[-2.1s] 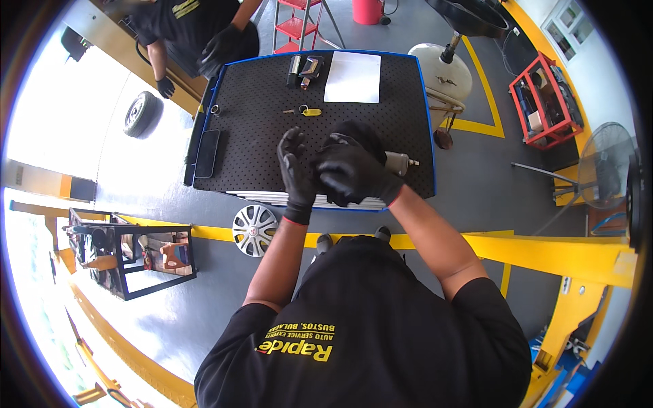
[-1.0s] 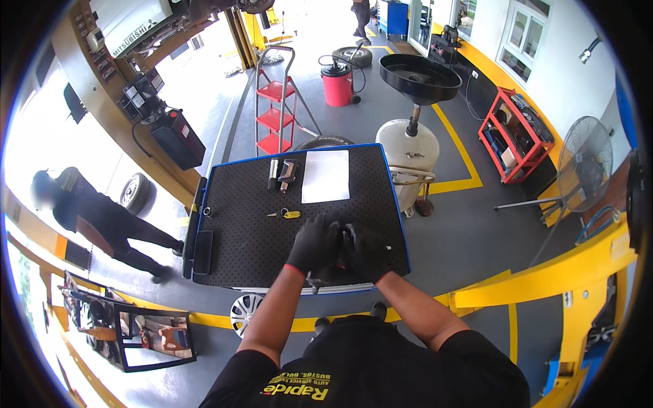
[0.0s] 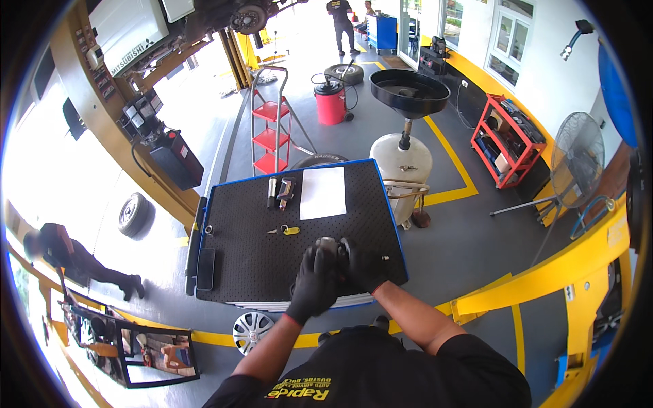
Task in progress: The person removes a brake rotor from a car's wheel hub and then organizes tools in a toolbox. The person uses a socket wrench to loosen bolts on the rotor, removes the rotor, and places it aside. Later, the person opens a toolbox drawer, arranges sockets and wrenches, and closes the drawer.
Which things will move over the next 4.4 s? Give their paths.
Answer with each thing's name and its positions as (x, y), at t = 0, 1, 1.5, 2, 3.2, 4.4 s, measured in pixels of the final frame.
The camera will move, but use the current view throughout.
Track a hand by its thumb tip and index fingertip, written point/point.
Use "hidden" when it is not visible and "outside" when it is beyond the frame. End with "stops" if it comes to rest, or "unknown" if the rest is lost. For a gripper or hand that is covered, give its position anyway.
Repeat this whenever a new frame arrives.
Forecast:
black cloth rag: (316, 277) (307, 266) (304, 272) (306, 265) (294, 262) (310, 254)
grey and red air impact wrench: (331, 252) (331, 269) (335, 267) (350, 261) (306, 277) (306, 277)
short chrome socket: (209, 230) (209, 230) (209, 230) (209, 230) hidden (270, 238)
left hand: (331, 273)/(326, 251) (328, 249)/(323, 233) (334, 263)/(331, 238) (347, 261)/(343, 241) (224, 234)/(216, 222) (272, 244)/(279, 230)
right hand: (342, 254)/(343, 247) (344, 249)/(344, 238) (344, 251)/(343, 235) (353, 242)/(351, 229) (302, 260)/(299, 249) (326, 246)/(325, 228)

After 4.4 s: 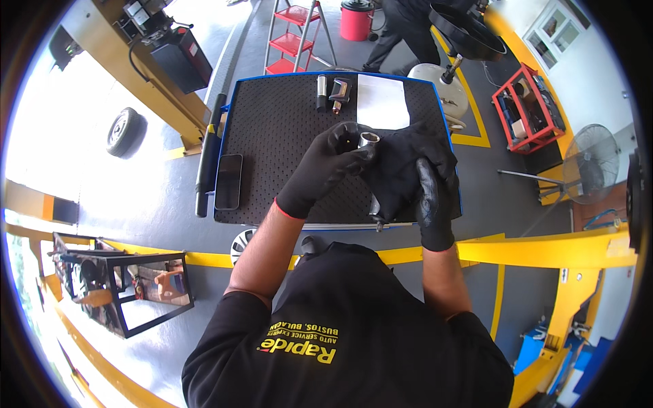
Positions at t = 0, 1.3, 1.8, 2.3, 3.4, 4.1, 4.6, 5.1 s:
black cloth rag: (402, 169) (390, 267) (398, 286) (398, 293) (400, 327) (401, 331) stops
short chrome socket: (368, 142) (358, 257) hidden hidden hidden hidden hidden (254, 203)
blue toolbox drawer with socket set and ratchets: (337, 225) (337, 225) (326, 215) (330, 250) (333, 262) stops
left hand: (364, 150)/(371, 133) (358, 256)/(361, 236) (283, 224)/(282, 222) (287, 295)/(289, 294) (253, 278)/(249, 268) (260, 208)/(260, 204) (257, 206)/(257, 205) (287, 278)/(278, 254)
right hand: (425, 163)/(426, 142) (392, 267)/(383, 231) (401, 275)/(408, 259) (405, 282)/(410, 267) (401, 305)/(404, 302) (402, 309)/(404, 304) (403, 308)/(406, 303) (409, 312)/(406, 305)

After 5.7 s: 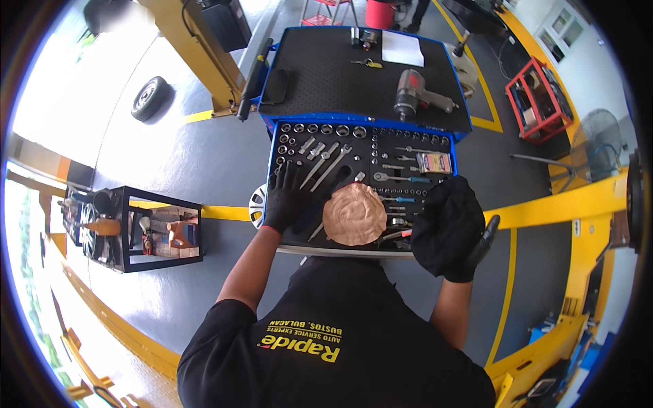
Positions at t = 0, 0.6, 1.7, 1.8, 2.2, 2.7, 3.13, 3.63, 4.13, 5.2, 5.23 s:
black cloth rag: (447, 224) (377, 185) (352, 192) (389, 210) (427, 204) (433, 231) stops
left hand: (311, 194)/(303, 169) (404, 233)/(410, 180) (341, 153)/(337, 140) (344, 160)/(335, 146) (348, 214)/(356, 208) (346, 224)/(337, 197) (363, 223)/(359, 197) (322, 219)/(322, 203) (326, 215)/(318, 202) (321, 211)/(310, 214) (321, 210)/(310, 213)
right hand: (496, 219)/(468, 189) (392, 161)/(370, 146) (371, 226)/(361, 186) (400, 197)/(375, 189) (447, 191)/(432, 184) (446, 222)/(447, 218) (444, 218)/(448, 212) (442, 214)/(447, 209) stops

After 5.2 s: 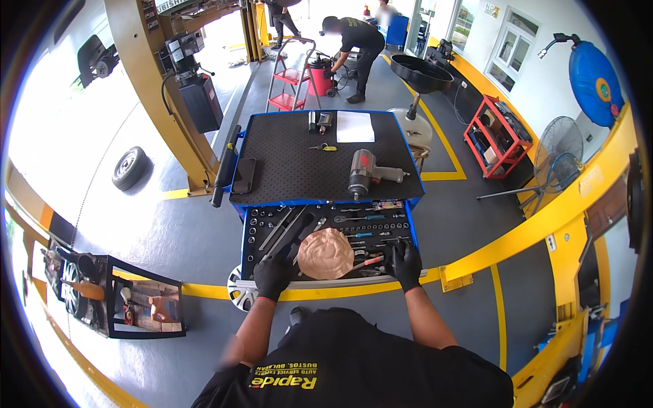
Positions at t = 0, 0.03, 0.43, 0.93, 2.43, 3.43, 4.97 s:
black cloth rag: (393, 259) (393, 259) (394, 253) (397, 249) (392, 235) (388, 366) (340, 329)
blue toolbox drawer with socket set and ratchets: (329, 245) (329, 245) (327, 242) (324, 232) (326, 232) (326, 202) (326, 202)
left hand: (293, 258)/(284, 263) (293, 257)/(284, 262) (293, 257)/(287, 252) (302, 254)/(291, 248) (287, 233)/(283, 231) (272, 221)/(272, 222) (219, 368)/(220, 364)
right hand: (394, 246)/(399, 240) (394, 245)/(399, 239) (397, 240)/(400, 238) (396, 237)/(401, 229) (403, 220)/(405, 217) (397, 347)/(393, 357) (331, 313)/(336, 317)

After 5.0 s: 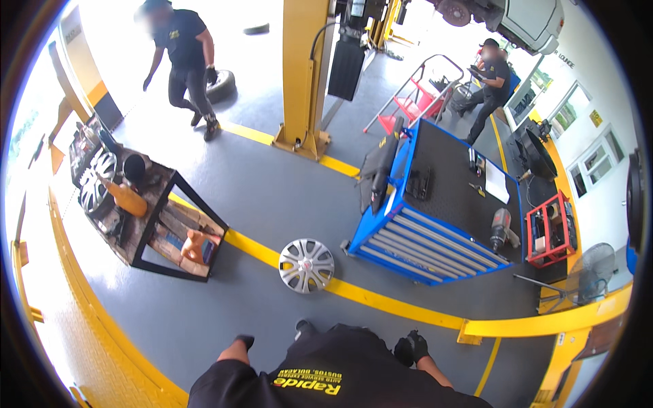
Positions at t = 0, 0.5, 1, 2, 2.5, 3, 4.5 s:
black cloth rag: (404, 351) (333, 246) (265, 159) (227, 173) (231, 191) (361, 271) (538, 298)
left hand: (251, 348)/(251, 343) (295, 253)/(298, 255) (286, 166)/(285, 159) (226, 176)/(222, 178) (233, 197)/(232, 196) (359, 291)/(381, 278) (547, 298)/(547, 294)
right hand: (404, 335)/(403, 339) (330, 238)/(324, 222) (266, 135)/(268, 130) (288, 204)/(290, 209) (298, 241)/(302, 237) (381, 268)/(370, 263) (530, 305)/(528, 303)

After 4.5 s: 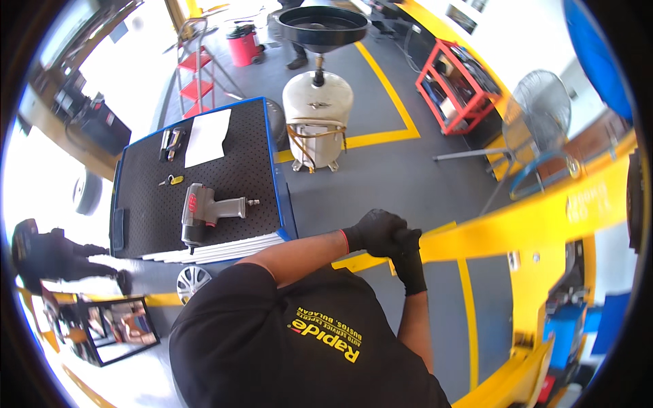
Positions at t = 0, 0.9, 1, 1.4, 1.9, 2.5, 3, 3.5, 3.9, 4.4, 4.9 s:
black cloth rag: (396, 237) (348, 145) (329, 163) (367, 180) (371, 109) (353, 51) (341, 37) (320, 6) (327, 4) outside outside
left hand: (404, 240)/(402, 232) (354, 150)/(361, 136) (336, 166)/(337, 156) (373, 174)/(363, 172) (377, 104)/(367, 107) (358, 50)/(346, 49) (349, 35)/(339, 38) (322, 6)/(322, 6) (331, 3)/(328, 5) outside outside
right hand: (396, 246)/(393, 241) (431, 155)/(426, 165) (434, 157)/(431, 168) (433, 101)/(431, 110) (407, 63)/(406, 70) (397, 41)/(393, 45) (387, 36)/(389, 39) (375, 20)/(375, 24) (366, 4)/(366, 7) outside/(361, 0) outside

